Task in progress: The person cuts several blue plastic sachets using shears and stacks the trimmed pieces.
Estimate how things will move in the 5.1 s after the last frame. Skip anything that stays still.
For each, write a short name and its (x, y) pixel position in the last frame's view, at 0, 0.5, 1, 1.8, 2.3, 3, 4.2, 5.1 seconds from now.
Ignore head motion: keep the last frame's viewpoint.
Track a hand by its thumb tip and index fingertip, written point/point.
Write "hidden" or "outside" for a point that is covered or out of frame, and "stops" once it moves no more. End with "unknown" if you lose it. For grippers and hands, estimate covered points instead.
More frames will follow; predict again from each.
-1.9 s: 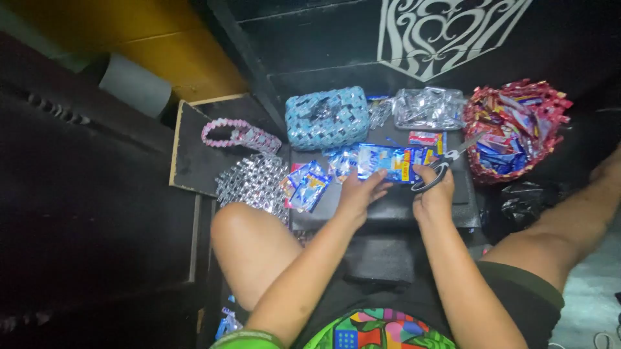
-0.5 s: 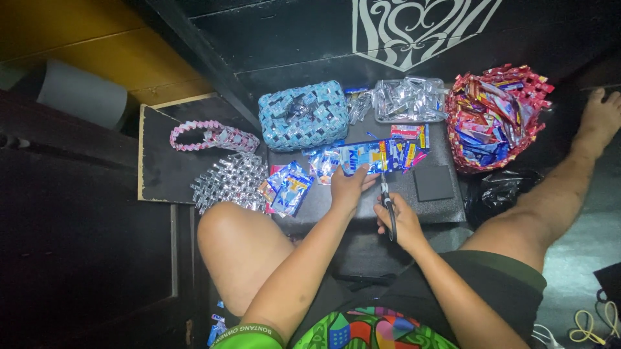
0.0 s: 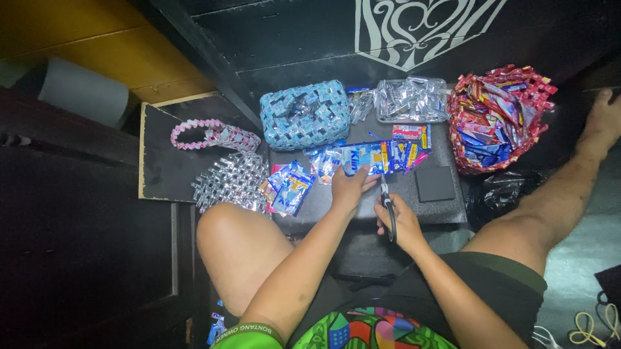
black-handled scissors: (387, 203) (388, 202) (388, 196) (412, 176) (392, 184) (373, 214) stops
blue Klin sachet: (367, 158) (368, 158) (369, 163) (367, 177) (345, 165) (343, 165) (346, 165) (349, 170)
left hand: (368, 166)/(358, 164) (369, 168)/(357, 166) (371, 171)/(364, 168) (361, 181)/(360, 179) (354, 176)/(346, 169) (355, 173)/(344, 165) (356, 174)/(346, 167) (359, 179)/(351, 172)
right hand: (376, 205)/(378, 203) (377, 206)/(380, 204) (377, 201)/(381, 201) (386, 191)/(404, 176) (372, 191)/(384, 182) (363, 219)/(365, 214) stops

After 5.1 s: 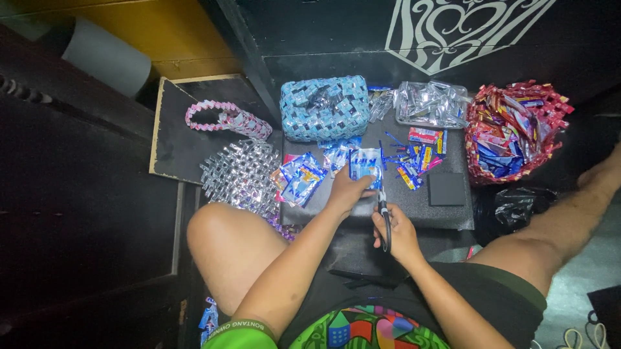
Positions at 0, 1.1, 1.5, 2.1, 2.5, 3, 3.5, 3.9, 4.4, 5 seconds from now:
black-handled scissors: (383, 210) (387, 204) (390, 202) (393, 200) (429, 187) (426, 185) (387, 203) (378, 207) stops
blue Klin sachet: (365, 168) (371, 172) (375, 175) (377, 178) (382, 178) (394, 176) (348, 154) (352, 155) stops
left hand: (375, 177)/(366, 170) (380, 185)/(372, 178) (381, 188)/(374, 180) (383, 191)/(377, 182) (375, 187)/(372, 177) (390, 186)/(384, 177) (354, 165)/(347, 159) (361, 168)/(350, 158) stops
right hand: (374, 214)/(376, 213) (379, 210)/(379, 210) (382, 208)/(381, 208) (383, 206)/(385, 206) (405, 195)/(424, 190) (402, 193)/(421, 183) (376, 212)/(379, 202) (370, 214)/(370, 205) stops

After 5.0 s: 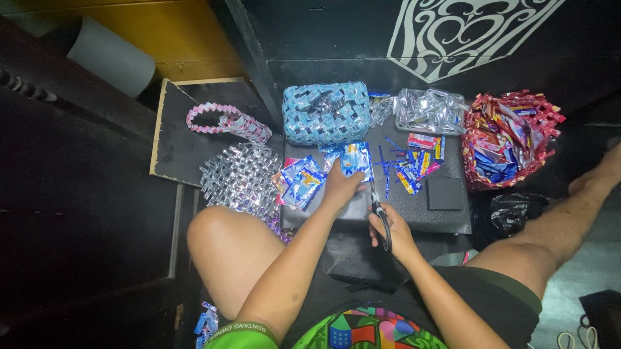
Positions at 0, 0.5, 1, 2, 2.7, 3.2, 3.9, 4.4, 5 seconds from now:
blue Klin sachet: (355, 160) (355, 160) (356, 162) (366, 170) (362, 168) (355, 160) (356, 161) (355, 161) (360, 166)

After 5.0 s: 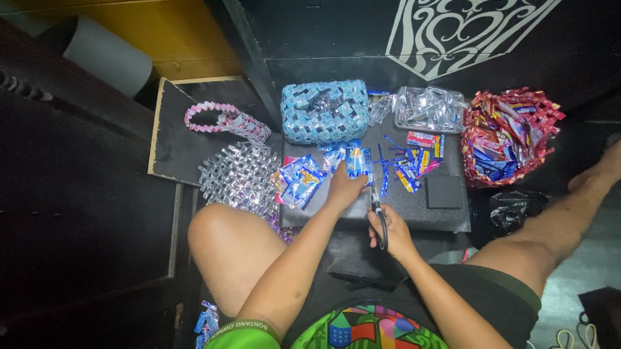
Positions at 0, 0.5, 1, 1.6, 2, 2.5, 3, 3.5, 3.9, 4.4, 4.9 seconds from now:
black-handled scissors: (376, 207) (378, 205) (381, 203) (384, 201) (395, 200) (372, 204) (358, 206) stops
blue Klin sachet: (359, 164) (363, 167) (368, 170) (372, 173) (363, 167) (343, 159) (342, 163) (349, 167) stops
left hand: (364, 179)/(357, 169) (366, 182)/(359, 173) (371, 186)/(366, 177) (373, 189)/(366, 179) (367, 174)/(362, 180) (346, 159)/(341, 162) (342, 167)/(329, 165) (348, 173)/(338, 175) stops
right hand: (370, 214)/(369, 213) (373, 211)/(371, 212) (375, 208)/(373, 211) (376, 206)/(377, 208) (385, 203)/(388, 206) (366, 211)/(363, 206) (353, 213)/(350, 209) stops

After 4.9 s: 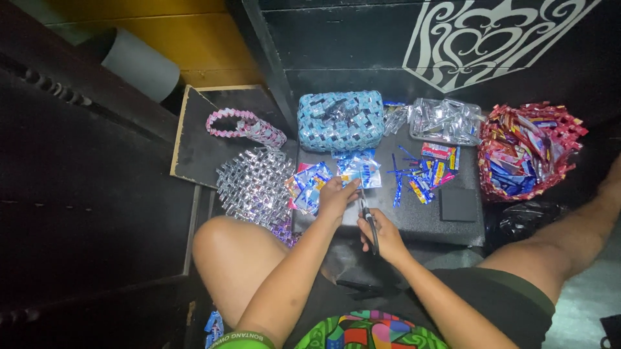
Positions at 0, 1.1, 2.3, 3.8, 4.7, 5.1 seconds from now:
black-handled scissors: (368, 214) (393, 195) (404, 174) (412, 195) (405, 225) (386, 225)
blue Klin sachet: (310, 188) (310, 188) (310, 188) (377, 201) (362, 173) (365, 175)
left hand: (358, 181)/(348, 182) (355, 183)/(350, 190) (367, 196)/(359, 182) (374, 201)/(368, 184) (369, 182)/(356, 176) (373, 183)/(358, 176)
right hand: (360, 220)/(360, 218) (383, 210)/(397, 202) (393, 182)/(399, 175) (391, 203)/(405, 194) (392, 230)/(396, 226) (372, 235)/(375, 228)

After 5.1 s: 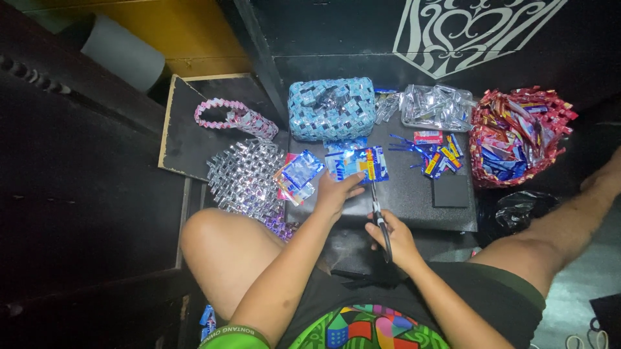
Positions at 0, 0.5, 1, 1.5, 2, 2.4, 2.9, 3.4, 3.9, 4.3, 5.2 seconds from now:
black-handled scissors: (378, 216) (379, 214) (379, 214) (382, 213) (387, 209) (400, 197) (415, 175) (400, 184) (381, 208) stops
blue Klin sachet: (356, 166) (360, 170) (360, 170) (366, 176) (371, 182) (347, 171) (368, 179) (366, 175) (349, 162) stops
blue and yellow sachet end strip: hidden hidden hidden hidden hidden (400, 185) (423, 159) (411, 170) stops
left hand: (365, 174)/(350, 167) (369, 177)/(356, 172) (369, 178)/(357, 172) (375, 184)/(362, 176) (380, 189)/(367, 182) (359, 179)/(346, 175) (369, 194)/(356, 179) (368, 180)/(360, 174) (362, 175)/(350, 168) stops
right hand: (365, 226)/(368, 219) (368, 222)/(369, 219) (368, 222)/(370, 220) (370, 219)/(373, 219) (375, 214)/(378, 216) (391, 200)/(405, 194) (395, 173)/(409, 165) (381, 194)/(394, 182) (365, 219)/(367, 210) (366, 220)/(366, 214) (367, 219)/(368, 215)

